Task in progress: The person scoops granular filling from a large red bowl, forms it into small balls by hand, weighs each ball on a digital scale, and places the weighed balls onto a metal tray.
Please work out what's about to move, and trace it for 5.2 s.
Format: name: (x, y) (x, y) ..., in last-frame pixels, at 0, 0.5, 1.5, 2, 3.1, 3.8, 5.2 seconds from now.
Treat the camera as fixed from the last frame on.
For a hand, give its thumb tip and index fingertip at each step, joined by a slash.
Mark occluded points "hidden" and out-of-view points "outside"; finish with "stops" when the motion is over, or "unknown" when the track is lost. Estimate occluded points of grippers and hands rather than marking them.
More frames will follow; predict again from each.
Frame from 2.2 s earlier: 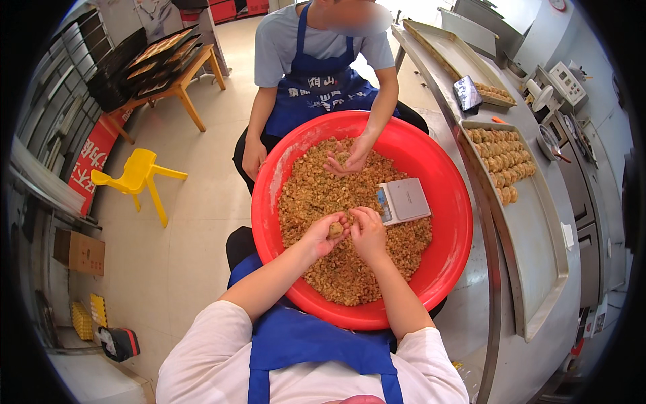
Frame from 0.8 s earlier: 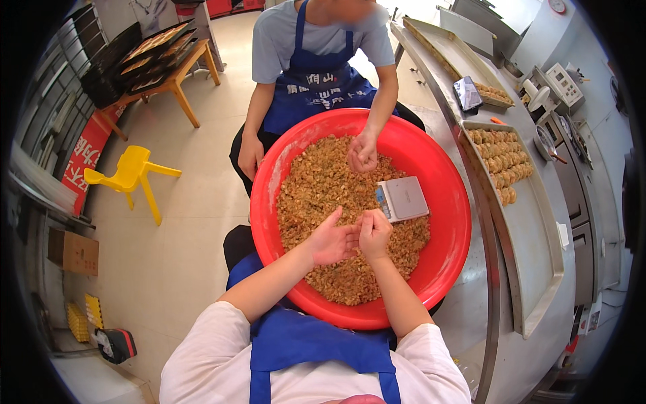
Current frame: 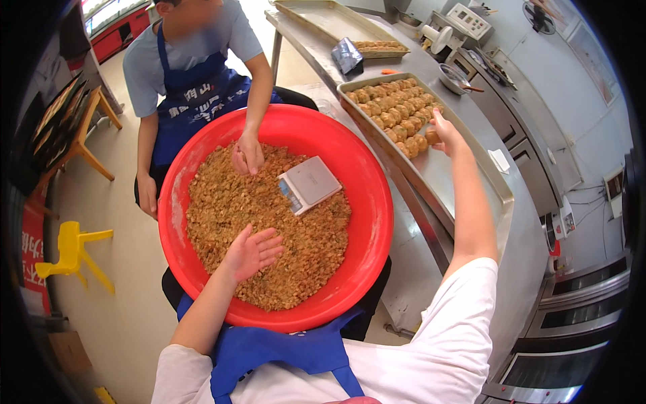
ball of granular filling: hidden hidden hidden (290, 254) (251, 240) (246, 233) hidden
left hand: (248, 223)/(275, 229) (241, 219)/(250, 217) (251, 224)/(261, 223) (255, 225)/(266, 226) (234, 220)/(261, 221) (238, 219)/(268, 223) (221, 217)/(236, 225)
right hand: (431, 109)/(429, 122) (288, 242)/(294, 236) (289, 307)/(294, 296) (280, 263)/(287, 255) (239, 237)/(248, 224) (243, 229)/(251, 233) (239, 236)/(239, 229)

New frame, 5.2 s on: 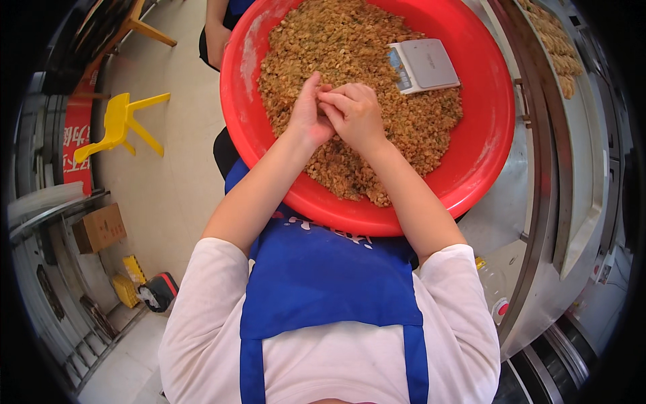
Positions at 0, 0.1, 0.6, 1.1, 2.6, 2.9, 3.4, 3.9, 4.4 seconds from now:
ball of granular filling: hidden hidden (348, 103) hidden (428, 62) (415, 71) (401, 83) (380, 95) (378, 98)
left hand: (310, 71)/(328, 84) (315, 69)/(325, 86) (325, 72)/(364, 89) (327, 74)/(374, 99) (379, 128)/(374, 126) (376, 115)/(378, 118) (362, 104)/(365, 111) (355, 90)/(361, 102) (355, 94)/(354, 102)
right hand: (331, 97)/(333, 88) (325, 103)/(326, 98) (347, 83)/(349, 87) (351, 84)/(355, 89) (421, 59)/(425, 48) (403, 66)/(406, 59) (387, 74)/(385, 68) (372, 86)/(367, 87) (368, 97)/(369, 98)

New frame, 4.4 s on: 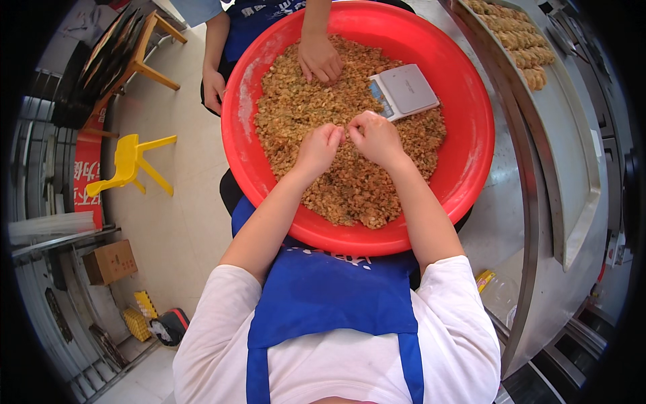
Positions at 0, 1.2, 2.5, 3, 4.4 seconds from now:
left hand: (339, 129)/(340, 137) (311, 110)/(353, 120) (330, 121)/(365, 138) (326, 118)/(346, 124) (332, 120)/(345, 123)
right hand: (351, 130)/(353, 131) (328, 136)/(324, 121) (545, 45)/(540, 62) (391, 139)/(396, 139) (333, 210)/(344, 200)

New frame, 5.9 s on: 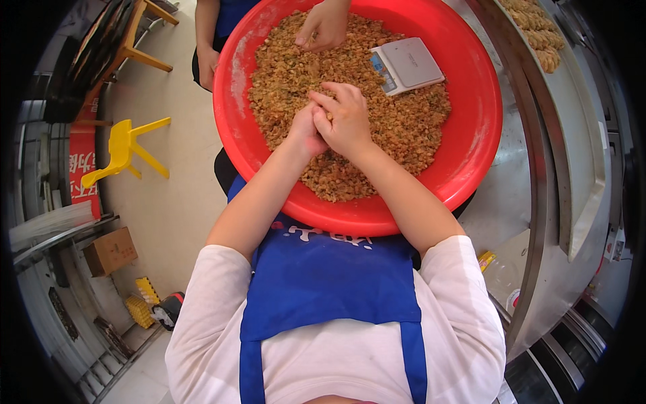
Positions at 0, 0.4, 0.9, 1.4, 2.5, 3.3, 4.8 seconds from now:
ball of granular filling: hidden (337, 111) (311, 107) (319, 108) hidden (313, 109) hidden
left hand: (314, 88)/(338, 93) (312, 87)/(344, 95) (295, 80)/(315, 91) (302, 83)/(326, 91) (308, 83)/(340, 92) (301, 80)/(310, 95) (317, 85)/(359, 101)
right hand: (320, 107)/(318, 92) (329, 96)/(336, 95) (316, 111)/(317, 103) (330, 95)/(333, 86) (331, 95)/(331, 93) (322, 101)/(322, 97) (333, 95)/(336, 101)

